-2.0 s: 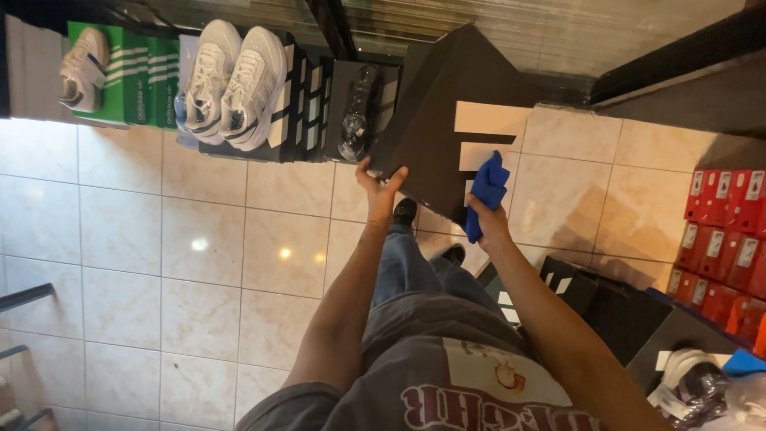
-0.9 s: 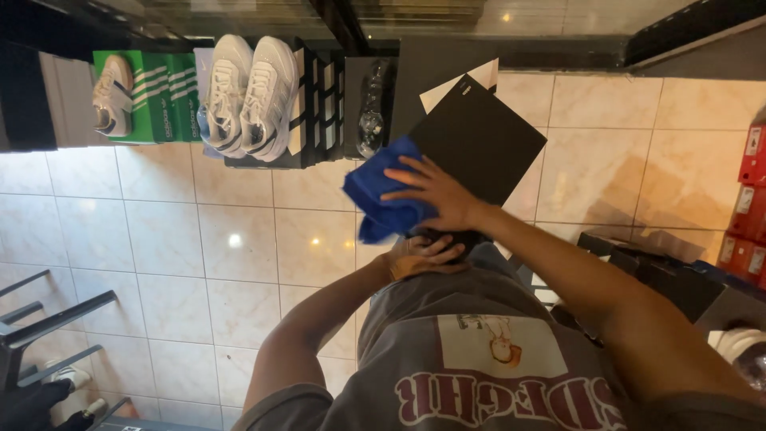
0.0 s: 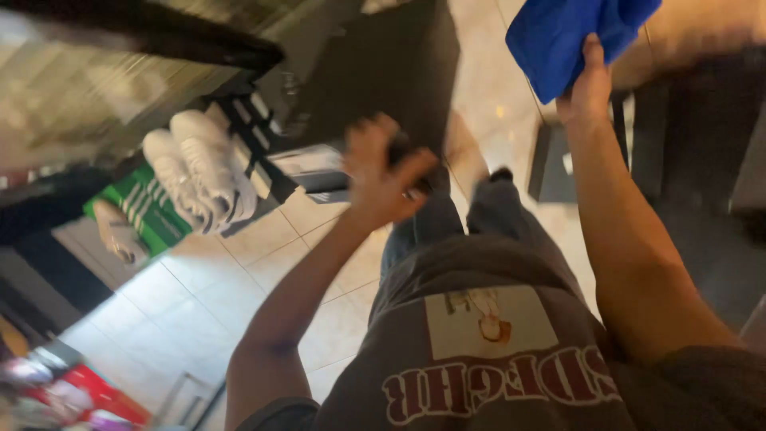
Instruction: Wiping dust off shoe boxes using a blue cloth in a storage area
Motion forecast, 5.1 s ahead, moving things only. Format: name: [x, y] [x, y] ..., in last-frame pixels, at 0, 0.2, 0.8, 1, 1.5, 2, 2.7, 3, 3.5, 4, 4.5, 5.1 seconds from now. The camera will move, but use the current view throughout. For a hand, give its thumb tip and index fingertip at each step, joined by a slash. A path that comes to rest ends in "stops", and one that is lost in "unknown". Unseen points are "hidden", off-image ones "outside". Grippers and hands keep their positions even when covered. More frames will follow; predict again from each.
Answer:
blue cloth: [572, 36] [602, 115] [566, 244] [535, 257] [475, 272] [476, 262] [489, 262] [501, 267] [461, 163] [400, 74] [420, 49] [458, 121]
black shoe box with white stripes: [377, 90] [481, 58] [628, 181] [582, 166] [508, 146] [531, 141] [596, 136] stops
black shoe box with white stripes: [346, 15] [346, 15] [346, 15] [346, 15] [346, 15] [346, 15] [346, 15] [346, 15] [346, 15] [353, 106] [369, 95] [317, 64]
left hand: [417, 184]/[428, 154] [402, 125]/[344, 61] [498, 160]/[462, 124] [473, 174]/[448, 148] [453, 189]/[434, 181] [477, 187]/[458, 177] [536, 183]/[523, 178] [496, 199]/[495, 193] [337, 185]/[334, 186] [385, 167]/[380, 163] [388, 159]/[388, 153] [361, 109]/[310, 99]
right hand: [594, 36]/[589, 26] [606, 123]/[606, 113] [571, 248]/[579, 241] [537, 260]/[545, 254] [482, 279]/[489, 272] [473, 277]/[484, 262] [483, 276]/[498, 261] [496, 284]/[511, 273] [453, 192]/[468, 162] [396, 117]/[378, 79] [400, 85]/[405, 48] [477, 116]/[472, 115]

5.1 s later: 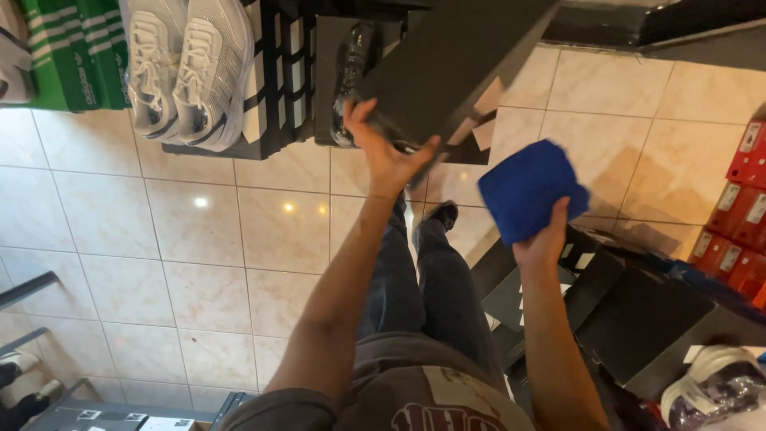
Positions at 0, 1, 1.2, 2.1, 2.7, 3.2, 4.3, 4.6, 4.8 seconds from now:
blue cloth: [530, 189] [446, 141] [409, 204] [463, 386] [448, 394] [484, 328] [424, 159] [407, 188] [438, 148]
black shoe box with white stripes: [455, 66] [442, 234] [436, 230] [592, 291] [435, 285] stops
black shoe box with white stripes: [469, 126] [469, 126] [469, 126] [469, 126] [469, 126] [469, 126] [370, 141] [366, 138] [372, 143]
left hand: [438, 140]/[376, 102] [440, 301]/[464, 308] [422, 297]/[458, 312] [523, 289]/[512, 285] [503, 319]/[494, 305] [391, 233]/[380, 220] [386, 217]/[378, 196] [383, 220]/[377, 206] [392, 227]/[375, 212]
right hand: [566, 195]/[545, 187] [437, 170]/[457, 148] [437, 238]/[432, 188] [470, 396]/[462, 388] [452, 403]/[442, 397] [487, 328]/[497, 320] [414, 185]/[407, 164] [391, 220]/[391, 196] [420, 179]/[422, 153]

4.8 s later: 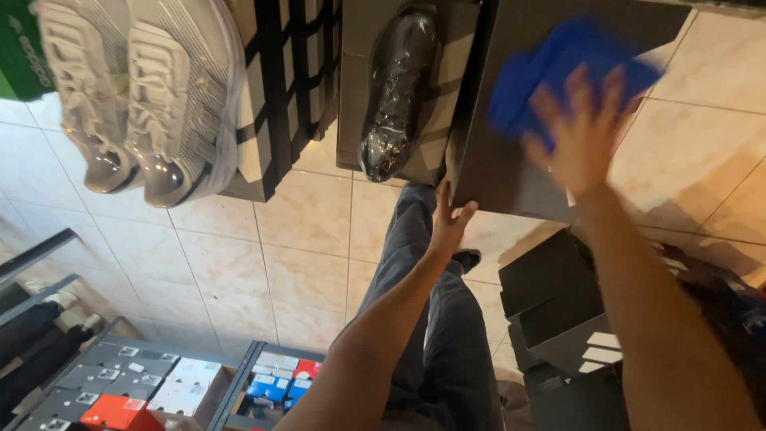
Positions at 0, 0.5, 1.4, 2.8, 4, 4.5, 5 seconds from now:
blue cloth: [565, 79] [654, 104] [560, 157] [581, 320] [720, 338] [657, 258] [531, 141]
black shoe box with white stripes: [557, 108] [534, 162] [513, 193] outside [686, 396] stops
black shoe box with white stripes: hidden hidden hidden [517, 238] [517, 238] [517, 238] [481, 171]
left hand: [473, 204]/[446, 180] [448, 204]/[419, 170] [440, 225]/[475, 268] [471, 250]/[426, 183] [434, 215]/[437, 216] [426, 181]/[400, 166] [390, 148]/[383, 140]
right hand: [525, 134]/[535, 90] [623, 121]/[680, 82] [585, 213]/[593, 191] [589, 326]/[603, 312] [695, 366]/[734, 353] [658, 280]/[673, 265] [509, 144]/[530, 146]

